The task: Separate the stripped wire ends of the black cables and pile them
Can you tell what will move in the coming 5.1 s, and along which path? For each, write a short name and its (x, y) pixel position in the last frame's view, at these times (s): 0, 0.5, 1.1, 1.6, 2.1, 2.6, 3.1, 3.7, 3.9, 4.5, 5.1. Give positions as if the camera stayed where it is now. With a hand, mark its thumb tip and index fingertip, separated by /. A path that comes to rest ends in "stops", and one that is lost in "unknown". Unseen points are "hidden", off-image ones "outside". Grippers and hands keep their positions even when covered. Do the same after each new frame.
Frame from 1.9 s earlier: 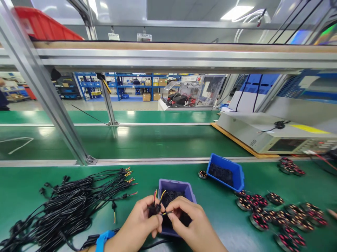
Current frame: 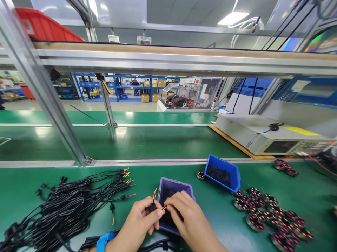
left hand: (165, 205)/(162, 212) (167, 207)/(162, 214) (166, 204)/(160, 214) (165, 204)/(160, 214) (166, 206)/(162, 215) (167, 207)/(163, 215) (166, 207)/(163, 216) (166, 216)/(163, 214) (165, 213)/(160, 211) (162, 205)/(163, 200) (165, 206)/(160, 212)
right hand: (171, 202)/(164, 208) (172, 201)/(170, 209) (175, 204)/(167, 205) (175, 205)/(166, 208) (174, 205)/(164, 208) (172, 205)/(167, 203) (171, 205)/(168, 208) (170, 209)/(164, 210) (168, 211)/(161, 207) (168, 203)/(168, 205) (173, 205)/(165, 205)

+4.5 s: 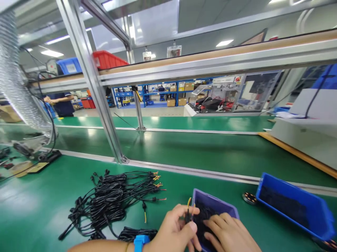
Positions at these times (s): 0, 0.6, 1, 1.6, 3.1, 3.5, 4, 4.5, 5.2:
bunch of black cables with stripped ends: (189, 218) (188, 222) (184, 219) (186, 221) (190, 224) stops
left hand: (199, 220)/(198, 215) (202, 223)/(195, 228) (197, 228)/(193, 231) (201, 230)/(194, 234) (204, 226)/(197, 236) (205, 228)/(198, 237) (206, 230)/(201, 237) (205, 232)/(199, 240) (208, 233)/(199, 238)
right hand: (204, 221)/(204, 223) (211, 225)/(202, 221) (219, 228)/(212, 226) (217, 228)/(211, 228) (217, 223)/(212, 218) (214, 225)/(211, 220) (213, 227)/(208, 218) (209, 224)/(203, 220) (211, 235)/(200, 219)

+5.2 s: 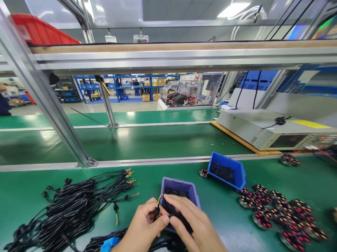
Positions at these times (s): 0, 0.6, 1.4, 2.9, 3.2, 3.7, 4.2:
bunch of black cables with stripped ends: (157, 212) (163, 220) (158, 209) (159, 212) stops
left hand: (172, 213)/(166, 219) (172, 224)/(163, 219) (162, 203)/(167, 209) (167, 207)/(167, 216) (168, 210)/(167, 218) (169, 211)/(169, 219) (167, 207)/(165, 218)
right hand: (174, 214)/(165, 204) (175, 220)/(172, 228) (177, 200)/(175, 209) (180, 203)/(175, 210) (180, 203)/(174, 212) (179, 205)/(172, 214) (181, 204)/(171, 196)

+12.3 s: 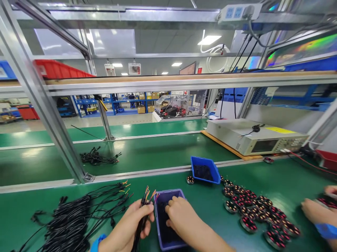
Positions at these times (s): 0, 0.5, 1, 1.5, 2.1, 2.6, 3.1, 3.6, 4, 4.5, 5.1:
bunch of black cables with stripped ends: (143, 213) (155, 211) (154, 208) (152, 214) (152, 210) (153, 211) (153, 211) (154, 210) (154, 211) (155, 211) (155, 215)
left hand: (155, 203)/(152, 212) (168, 205)/(165, 211) (166, 203)/(162, 211) (166, 206)/(162, 214) (165, 206)/(161, 213) (167, 209)/(162, 215) (167, 210)/(162, 214) (166, 208)/(163, 215) (167, 210)/(163, 218) (168, 211)/(164, 218) (171, 215)/(165, 222)
right hand: (168, 221)/(168, 217) (172, 217)/(169, 220) (174, 207)/(167, 211) (169, 217)/(166, 218) (174, 202)/(168, 209) (176, 204)/(168, 208) (175, 204)/(167, 208) (173, 210)/(164, 209) (174, 205)/(169, 212) (172, 210)/(163, 210) (167, 206)/(165, 209)

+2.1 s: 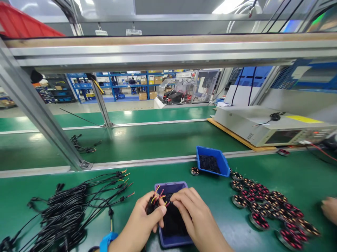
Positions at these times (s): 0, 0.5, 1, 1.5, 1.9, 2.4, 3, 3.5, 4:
bunch of black cables with stripped ends: (153, 205) (154, 207) (154, 207) (155, 207) (155, 208) stops
left hand: (168, 202)/(163, 208) (170, 205)/(164, 209) (170, 206)/(164, 209) (169, 205)/(165, 210) (171, 208)/(165, 214) (172, 209)/(167, 213) (175, 214)/(167, 219) (175, 215)/(168, 218) (170, 217)/(165, 212)
right hand: (178, 198)/(171, 204) (181, 201)/(171, 204) (180, 202)/(171, 204) (178, 209)/(168, 207) (179, 203)/(173, 211) (177, 209)/(166, 209) (171, 204)/(168, 205) (172, 203)/(168, 208) (173, 210)/(168, 218)

